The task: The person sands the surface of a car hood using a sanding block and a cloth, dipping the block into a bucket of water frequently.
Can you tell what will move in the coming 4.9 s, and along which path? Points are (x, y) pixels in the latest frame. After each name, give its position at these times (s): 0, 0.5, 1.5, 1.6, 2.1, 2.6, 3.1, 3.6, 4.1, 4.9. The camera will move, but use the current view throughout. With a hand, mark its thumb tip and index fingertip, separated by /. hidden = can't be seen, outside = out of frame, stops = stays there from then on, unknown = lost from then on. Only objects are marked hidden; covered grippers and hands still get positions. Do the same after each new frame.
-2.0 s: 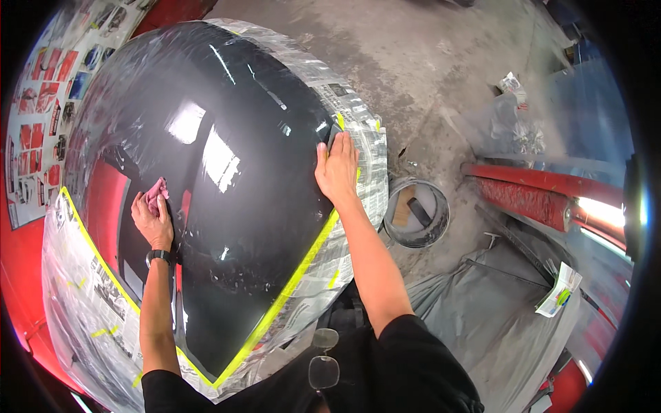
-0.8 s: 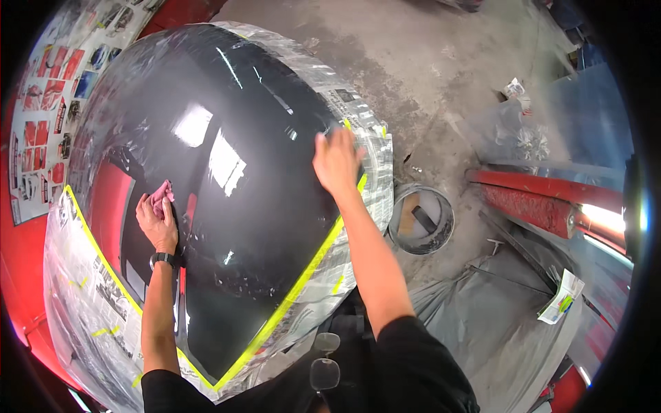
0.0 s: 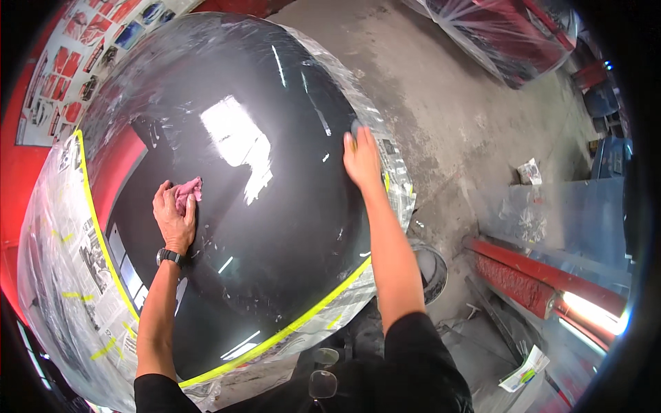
pink cloth: (187, 192) (187, 192) (186, 183) (185, 185) (190, 182) (193, 182) (185, 189) (184, 192) (198, 183) (196, 186)
gray sanding block: (357, 131) (366, 209) (339, 262) (304, 298) (351, 229) (357, 214) (283, 263) (286, 223) (345, 153) (333, 133)
left hand: (190, 196)/(178, 187) (189, 195)/(176, 187) (188, 189)/(173, 180) (187, 190)/(171, 181) (193, 187)/(177, 178) (195, 186)/(180, 178) (187, 193)/(174, 185) (186, 196)/(171, 188) (199, 186)/(185, 177) (198, 191)/(185, 182)
right hand: (346, 136)/(360, 125) (349, 228)/(371, 202) (334, 276)/(347, 257) (304, 313)/(308, 294) (344, 248)/(356, 223) (341, 231)/(361, 209) (275, 280)/(282, 249) (286, 247)/(288, 216) (335, 171)/(349, 147) (325, 148)/(336, 129)

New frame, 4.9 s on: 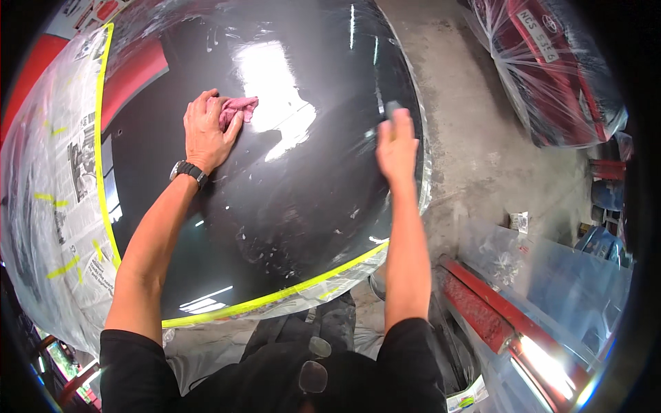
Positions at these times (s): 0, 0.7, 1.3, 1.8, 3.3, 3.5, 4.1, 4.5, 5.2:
pink cloth: (238, 108) (222, 117) (232, 112) (227, 117) (223, 119) (247, 104) (248, 161) (158, 189) (146, 195)
gray sanding block: (393, 113) (294, 144) (400, 87) (390, 83) (251, 157) (332, 98) (278, 152) (337, 115) (318, 117)
left hand: (238, 115)/(227, 100) (220, 124)/(210, 108) (232, 118)/(223, 102) (226, 123)/(217, 106) (211, 125)/(215, 114) (243, 99)/(239, 98) (245, 157)/(237, 155) (164, 201)/(151, 185) (146, 208)/(140, 194)
right hand: (383, 122)/(396, 110) (276, 170)/(289, 136) (389, 92)/(403, 89) (382, 87)/(393, 82) (250, 170)/(252, 142) (317, 108)/(334, 89) (266, 171)/(279, 138) (330, 118)/(337, 94) (312, 127)/(319, 106)

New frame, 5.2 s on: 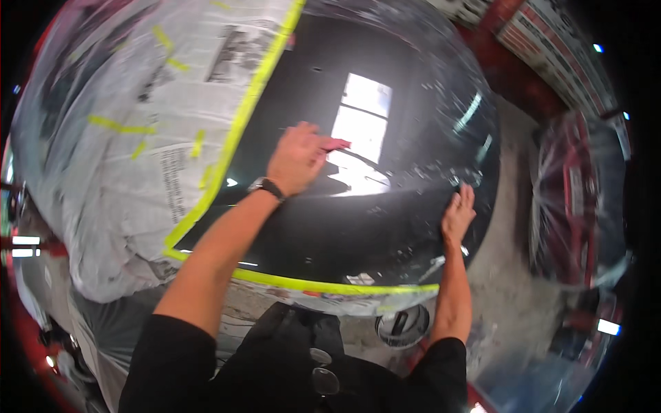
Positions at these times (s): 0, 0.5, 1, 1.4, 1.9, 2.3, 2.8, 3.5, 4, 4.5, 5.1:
pink cloth: (333, 145) (339, 148) (340, 146) (337, 137) (337, 139) (340, 141) (344, 144) (350, 145) (347, 145) (348, 142) (357, 146)
gray sanding block: (462, 192) (458, 200) (343, 214) (325, 210) (333, 213) (385, 213) (373, 220) (354, 230) (376, 219) (401, 212) (464, 209)
left hand: (320, 154)/(327, 138) (328, 158)/(338, 137) (322, 149)/(335, 134) (325, 135)/(335, 122) (323, 137)/(334, 122) (327, 139)/(336, 125) (330, 141)/(339, 126) (336, 143)/(345, 128) (333, 142)/(342, 127) (334, 139)/(343, 125) (344, 141)/(353, 127)
right hand: (456, 196)/(464, 185) (445, 202)/(462, 195) (323, 227)/(348, 204) (309, 217)/(336, 199) (311, 220)/(339, 203) (367, 215)/(395, 205) (353, 222)/(383, 210) (340, 247)/(352, 228) (360, 228)/(379, 210) (383, 217)/(402, 201) (449, 209)/(462, 206)

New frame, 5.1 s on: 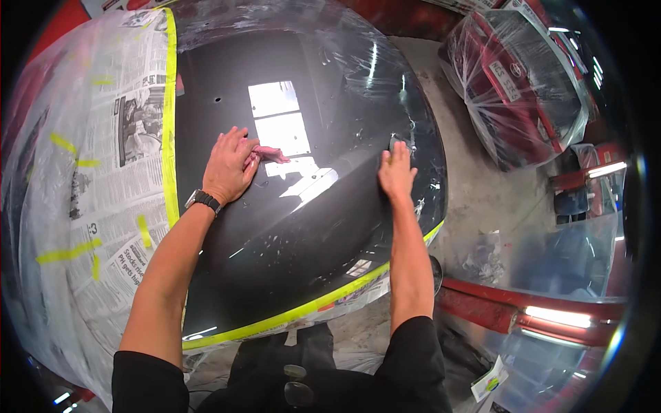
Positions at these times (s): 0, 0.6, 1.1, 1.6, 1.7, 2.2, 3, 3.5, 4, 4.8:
pink cloth: (268, 154) (254, 155) (251, 154) (251, 153) (247, 153) (244, 154) (259, 152) (256, 152) (250, 151) (259, 149)
gray sanding block: (397, 148) (357, 163) (362, 180) (345, 192) (304, 225) (308, 214) (388, 195) (393, 216) (364, 228) (394, 239)
left hand: (254, 157)/(255, 139) (242, 161)/(243, 144) (240, 158)/(242, 142) (235, 158)/(237, 141) (229, 157)/(230, 139) (231, 157)/(233, 140) (244, 156)/(247, 139) (243, 156)/(245, 139) (237, 154)/(238, 139) (245, 152)/(247, 137)
right hand: (383, 156)/(393, 147) (342, 172)/(359, 154) (342, 185)/(353, 169) (329, 202)/(339, 184) (301, 236)/(309, 214) (308, 218)/(321, 192) (372, 207)/(385, 192) (381, 225)/(393, 210) (350, 242)/(363, 226) (371, 258)/(384, 242)

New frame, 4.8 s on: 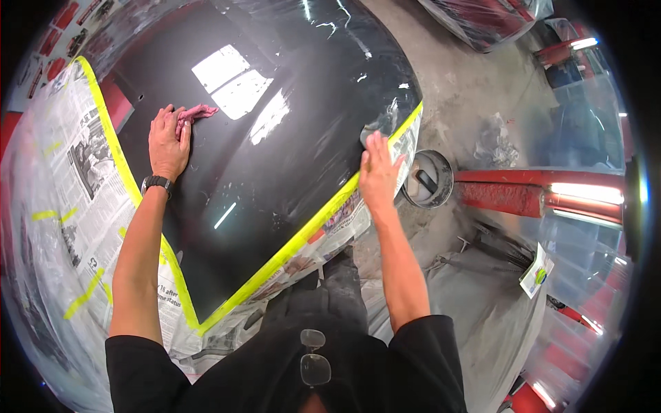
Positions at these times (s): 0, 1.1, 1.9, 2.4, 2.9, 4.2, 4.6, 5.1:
pink cloth: (195, 113) (183, 118) (182, 119) (192, 114) (203, 109) (198, 113) (191, 117) (196, 114)
gray sanding block: (371, 138) (305, 206) (312, 195) (359, 147) (405, 112) (388, 97) (379, 138) (347, 91)
left hand: (184, 122)/(180, 108) (173, 127)/(169, 113) (171, 129)/(167, 114) unknown
right hand: (354, 167)/(361, 146) (313, 230)/(307, 207) (318, 214)/(316, 193) (359, 164)/(361, 145) (396, 120)/(404, 109) (376, 106)/(389, 92) (370, 148)/(380, 128) (338, 105)/(344, 84)

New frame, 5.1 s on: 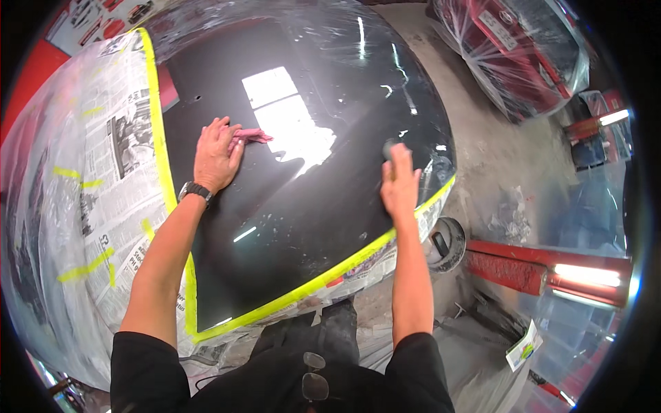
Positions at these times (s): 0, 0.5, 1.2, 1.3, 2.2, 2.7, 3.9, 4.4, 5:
pink cloth: (249, 135) (251, 136) (235, 141) (244, 137) (249, 137) hidden (234, 139) (236, 139) (257, 133)
gray sanding block: (393, 154) (407, 146) (305, 199) (381, 142) (373, 122) (397, 106) (292, 219) (309, 197) (382, 118)
left hand: (239, 143)/(237, 126) (240, 144)/(238, 127) (224, 148)/(222, 132) (232, 144)/(231, 129) (238, 146)/(236, 129) unknown
right hand: (382, 166)/(392, 147) (389, 156)/(405, 142) (311, 204)/(322, 173) (370, 154)/(383, 134) (363, 128)/(375, 113) (385, 107)/(400, 98) (297, 225)/(301, 198) (309, 220)/(309, 194) (377, 124)/(382, 112)

